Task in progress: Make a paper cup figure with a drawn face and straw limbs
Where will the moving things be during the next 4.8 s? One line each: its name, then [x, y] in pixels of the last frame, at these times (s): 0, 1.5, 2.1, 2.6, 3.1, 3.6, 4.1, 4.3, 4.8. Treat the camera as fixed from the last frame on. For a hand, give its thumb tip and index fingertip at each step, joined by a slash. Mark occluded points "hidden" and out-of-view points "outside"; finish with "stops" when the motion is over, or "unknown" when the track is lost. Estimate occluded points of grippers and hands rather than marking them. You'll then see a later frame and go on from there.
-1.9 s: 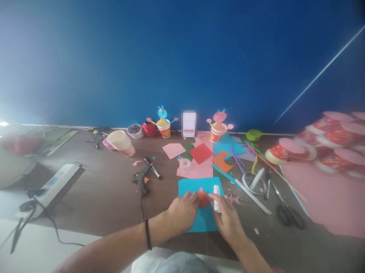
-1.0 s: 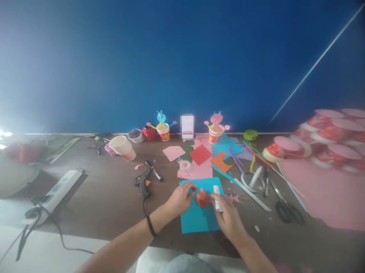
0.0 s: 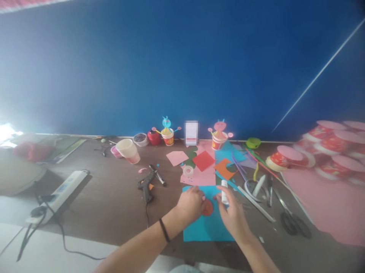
white glue stick tube: [225, 193] [227, 210] [220, 211] [220, 211] [219, 211] [220, 207] stops
left hand: [204, 199]/[202, 199] [205, 196]/[207, 199] [207, 200]/[210, 204] [206, 200]/[211, 208] [206, 201]/[209, 206] [206, 200]/[209, 204] [205, 200]/[208, 202] [205, 200]/[207, 204] [205, 198]/[207, 201]
right hand: [217, 197]/[215, 188] [227, 213]/[220, 202] [219, 214]/[214, 203] [218, 212]/[212, 204] [217, 210]/[211, 204] [218, 209]/[214, 201] stops

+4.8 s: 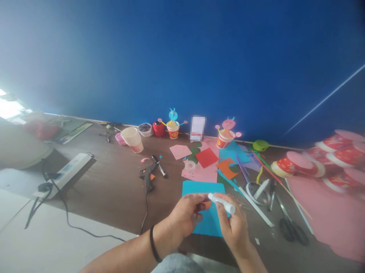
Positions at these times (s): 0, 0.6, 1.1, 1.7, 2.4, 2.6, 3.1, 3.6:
white glue stick tube: [222, 203] [222, 203] [220, 205] [212, 215] [207, 217] [209, 219] [241, 167] [200, 172]
small pink paper cutout: [207, 197] [207, 195] [207, 196] [196, 178] [204, 181] [209, 183] [206, 185] [214, 200]
left hand: [206, 194]/[208, 197] [204, 191]/[206, 194] [206, 192]/[206, 197] [195, 178]/[196, 183] [204, 181]/[203, 187] [208, 179]/[207, 185] [206, 183]/[205, 189] [213, 197]/[212, 200]
right hand: [218, 204]/[214, 197] [219, 205]/[216, 198] [216, 207]/[213, 199] [209, 219]/[208, 212] [207, 222]/[206, 212] [211, 222]/[208, 212] [231, 184]/[228, 180] [215, 196]/[215, 199]

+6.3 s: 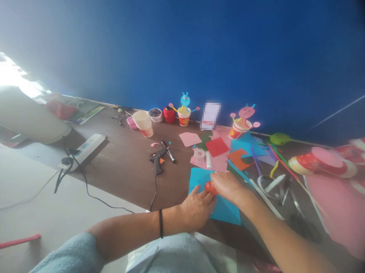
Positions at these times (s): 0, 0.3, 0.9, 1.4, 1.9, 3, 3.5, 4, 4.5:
left hand: [212, 212]/[216, 200] [212, 212]/[216, 200] [216, 211]/[217, 195] [217, 210]/[219, 191] [216, 204]/[219, 191] [207, 190]/[213, 183] [205, 201]/[213, 195] [203, 202]/[210, 195] [204, 202]/[209, 203]
right hand: [212, 183]/[214, 181] [214, 182]/[214, 182] [217, 178]/[215, 179] [220, 186]/[213, 186] [220, 192]/[216, 192] [220, 192]/[216, 188] [221, 194]/[212, 187] [221, 195]/[213, 183] [248, 206]/[244, 200]

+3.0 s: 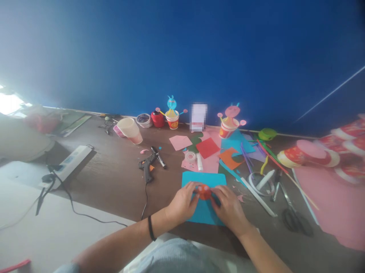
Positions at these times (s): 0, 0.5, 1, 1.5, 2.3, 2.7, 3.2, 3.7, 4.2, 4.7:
black and silver marker: [160, 159] [160, 159] [160, 159] [160, 159] [160, 159] [160, 159] [160, 159] [160, 159] [161, 156] [209, 170]
left hand: [198, 196]/[204, 188] [197, 208]/[205, 200] [195, 208]/[203, 200] [195, 209]/[200, 209] [181, 202]/[186, 194] [173, 194]/[180, 186] [149, 167]/[143, 158] [146, 173]/[142, 166] [146, 172]/[141, 167] unknown
right hand: [212, 196]/[208, 192] [213, 198]/[204, 191] [214, 199]/[205, 187] [239, 208]/[236, 202] [276, 206]/[277, 208] [245, 205]/[245, 202] [246, 208]/[242, 204] [170, 177]/[168, 171] [166, 164]/[170, 161] [217, 184]/[216, 186]

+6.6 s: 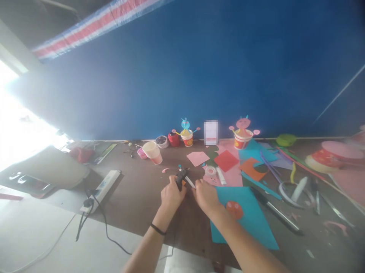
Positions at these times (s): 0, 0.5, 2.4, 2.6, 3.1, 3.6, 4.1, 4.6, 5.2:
black and silver marker: [276, 211] [276, 211] [268, 191] [262, 195] [259, 205] [256, 204] stops
left hand: [181, 186]/[177, 180] [184, 184]/[176, 180] [232, 237]/[225, 238] [239, 249]/[238, 243] [240, 239]/[240, 227] [240, 236]/[240, 225] [242, 238]/[242, 226] stops
right hand: [195, 187]/[196, 187] [236, 207]/[237, 209] [262, 181]/[255, 184] [255, 188]/[249, 194] [244, 198]/[245, 204] [240, 197]/[240, 204] [237, 198]/[239, 204] stops

